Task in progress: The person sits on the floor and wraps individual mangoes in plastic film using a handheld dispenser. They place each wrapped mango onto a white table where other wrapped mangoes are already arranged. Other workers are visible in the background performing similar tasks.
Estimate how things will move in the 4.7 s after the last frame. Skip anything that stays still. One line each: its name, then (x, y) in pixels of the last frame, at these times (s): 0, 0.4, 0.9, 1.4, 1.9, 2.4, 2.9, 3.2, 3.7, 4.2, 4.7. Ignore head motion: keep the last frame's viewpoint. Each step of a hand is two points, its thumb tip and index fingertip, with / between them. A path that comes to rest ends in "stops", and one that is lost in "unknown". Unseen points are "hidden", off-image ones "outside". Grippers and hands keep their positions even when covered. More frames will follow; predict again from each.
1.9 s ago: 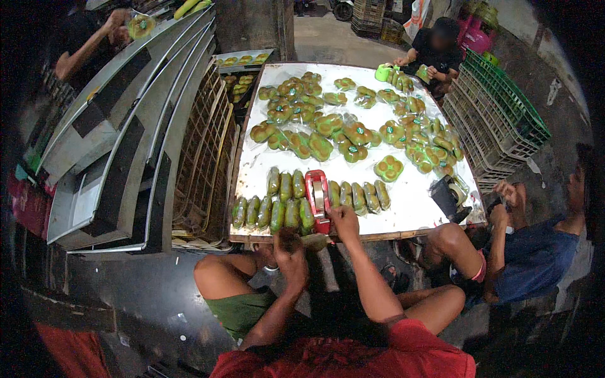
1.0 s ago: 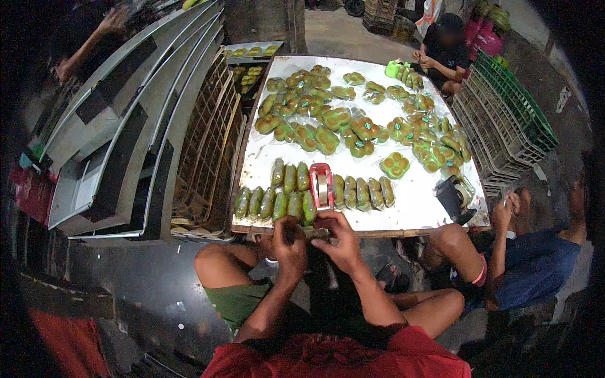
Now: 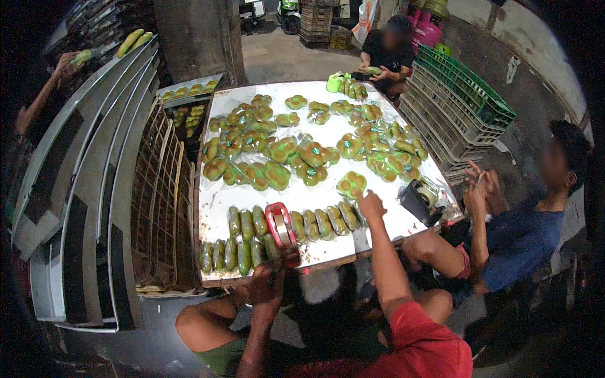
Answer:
plastic bag of green buns: (352, 184) (310, 169) (303, 183) (287, 287) (297, 306) (288, 303) (294, 300) (291, 295) (288, 284) (280, 284) (271, 286)
left hand: (281, 274)/(274, 266) (279, 268)/(273, 262) (283, 264)/(278, 258) (284, 274)/(275, 257) (277, 278)/(276, 269) (269, 267)/(273, 262) (282, 280)/(280, 269) (284, 278)/(278, 271) (280, 270)/(278, 267) (271, 280)/(260, 272) (265, 279)/(255, 274)
right hand: (356, 192)/(370, 192) (344, 169)/(347, 165) (305, 175)/(312, 165) (303, 252)/(303, 240) (297, 269)/(291, 274) (295, 277)/(290, 272) (300, 272)/(295, 268) (300, 271)/(295, 266) (298, 265)/(298, 265) (299, 243)/(305, 247) (303, 270)/(303, 267)

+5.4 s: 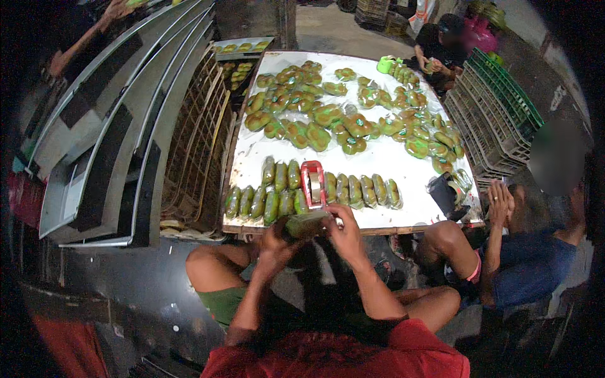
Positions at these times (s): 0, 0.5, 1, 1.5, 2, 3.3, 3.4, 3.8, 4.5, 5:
plastic bag of green buns: (307, 225) (409, 192) (403, 191) stops
plastic bag of green buns: (318, 137) (318, 137) (316, 133) (295, 223) (310, 257) (308, 252) (305, 252) (303, 252) (309, 248) (311, 241)
left hand: (309, 242)/(295, 218) (300, 227)/(294, 215) (293, 225)/(290, 217) (292, 229)/(289, 220) (306, 242)/(305, 237) (295, 228)/(295, 221) (290, 233)/(287, 221) (286, 221)/(290, 218) (303, 235)/(299, 226) (302, 229)/(295, 225)
right hand: (324, 224)/(323, 213) (405, 182)/(418, 182) (313, 151)/(322, 127) (319, 209)/(315, 182) (315, 238)/(316, 229) (315, 232)/(311, 227) (312, 235)/(310, 230) (311, 236)/(306, 229) (318, 225)/(315, 223) (321, 226)/(321, 225)

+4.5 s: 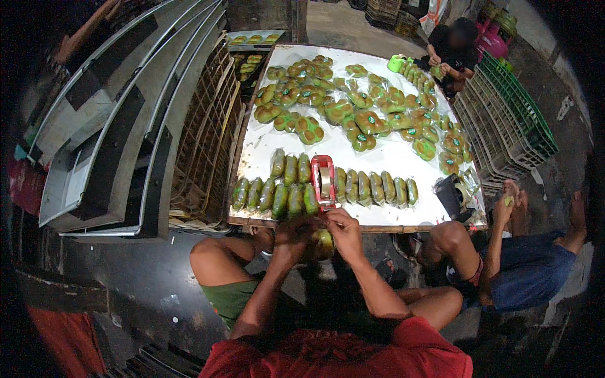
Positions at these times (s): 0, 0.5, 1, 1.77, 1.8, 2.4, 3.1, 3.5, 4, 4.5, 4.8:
plastic bag of green buns: (319, 243) (320, 236) (313, 230) (315, 228) (313, 228) (319, 209) (423, 193) stops
plastic bag of green buns: (309, 130) (309, 130) (309, 130) (309, 130) (309, 130) (309, 130) (309, 130) (314, 126) (313, 228) (328, 244) (316, 246)
left hand: (312, 229)/(309, 220) (311, 223)/(305, 218) (300, 223)/(293, 217) (302, 227)/(296, 218) (303, 227)/(296, 218) (318, 233)/(315, 212) (301, 221)/(298, 209) (302, 220)/(299, 211) (298, 218)/(302, 209) (275, 209)/(306, 209) (306, 234)/(308, 228)
right hand: (328, 220)/(325, 218) (331, 221)/(331, 220) (335, 200)/(341, 204) (319, 230)/(320, 212) (318, 229)/(320, 210) (343, 212)/(332, 203) (361, 151)/(367, 143) (308, 127)/(317, 119) (326, 210)/(325, 204) (332, 215)/(330, 210) (332, 213)/(328, 209)

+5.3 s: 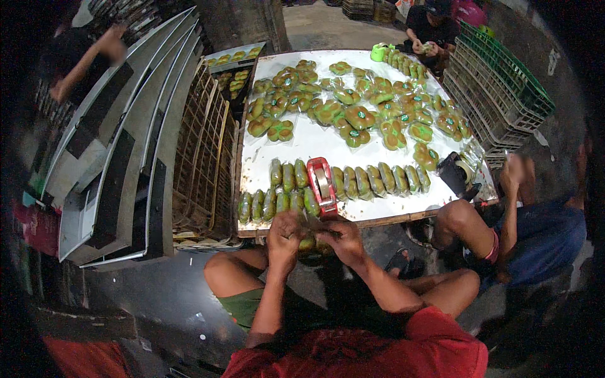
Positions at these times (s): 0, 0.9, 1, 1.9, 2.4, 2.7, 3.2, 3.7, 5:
plastic bag of green buns: (313, 240) (319, 237) (319, 236) (308, 231) (297, 232) (305, 230) (320, 231) (411, 164) (432, 179)
plastic bag of green buns: hidden (391, 149) (391, 149) (391, 149) (391, 149) (391, 149) (391, 149) (391, 149) (384, 233)
left hand: (295, 222)/(297, 219) (308, 238)/(304, 223) (311, 234)/(300, 218) (298, 226)/(293, 222) (283, 227)/(281, 226) (301, 229)/(296, 223) (320, 249)/(310, 222) (321, 234)/(317, 219) (294, 231)/(331, 224)
right hand: (317, 237)/(316, 225) (323, 228)/(318, 220) (324, 224)/(320, 217) (331, 199)/(332, 202) (338, 228)/(336, 225) (320, 231)/(318, 217) (325, 232)/(329, 212) (404, 163)/(420, 153) (375, 184)/(370, 203)

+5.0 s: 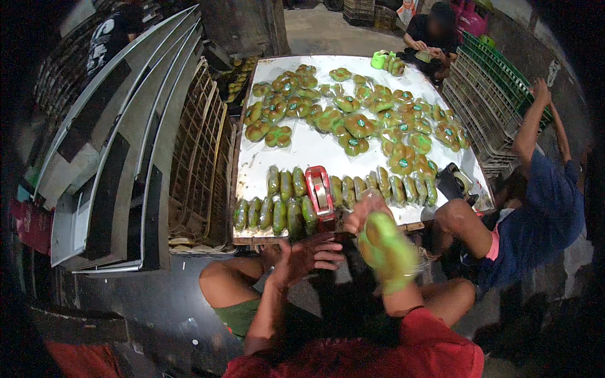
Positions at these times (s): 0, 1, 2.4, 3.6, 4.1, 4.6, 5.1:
plastic bag of green buns: (386, 248) (312, 257) (313, 241) (304, 240) (311, 223) (263, 179) (260, 181)
plastic bag of green buns: (359, 125) (359, 125) (359, 125) (359, 125) (359, 125) (357, 124) (298, 181)
left hand: (294, 243)/(330, 236) (297, 242)/(300, 231) (307, 242)/(303, 233) (297, 233)/(293, 230) (306, 237)/(302, 218) (270, 183)/(259, 170) (295, 177)/(292, 168)
right hand: (376, 197)/(371, 216) (319, 243)/(319, 232) (324, 237)/(322, 228) (317, 241)/(318, 230) (319, 226)/(318, 212) (347, 131)/(358, 115) (315, 191)/(320, 169)

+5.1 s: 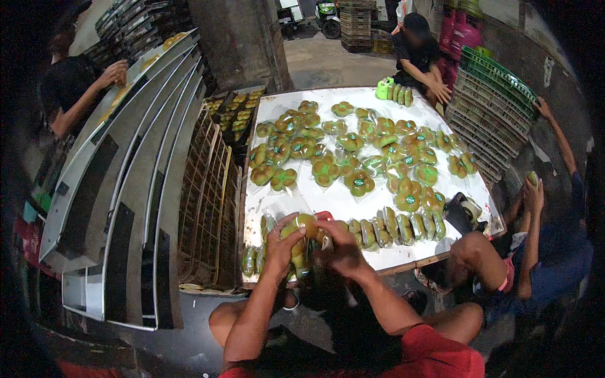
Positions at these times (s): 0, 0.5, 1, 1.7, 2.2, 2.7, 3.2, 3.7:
plastic bag of green buns: (304, 236) (332, 293) (324, 290) (328, 285) (331, 276) (318, 277) stops
left hand: (302, 228)/(299, 217) (314, 266)/(324, 264) (313, 263)/(315, 259) (325, 265)/(324, 258) (326, 265)/(325, 261) (307, 265)/(301, 256) (304, 263)/(299, 257) (315, 276)/(317, 256)
right hand: (323, 241)/(327, 218) (346, 251)/(339, 255) (335, 267)/(334, 265) (335, 260)/(333, 255) (343, 262)/(344, 261) (338, 251)/(344, 256) (333, 267)/(334, 267) (326, 274)/(326, 262)

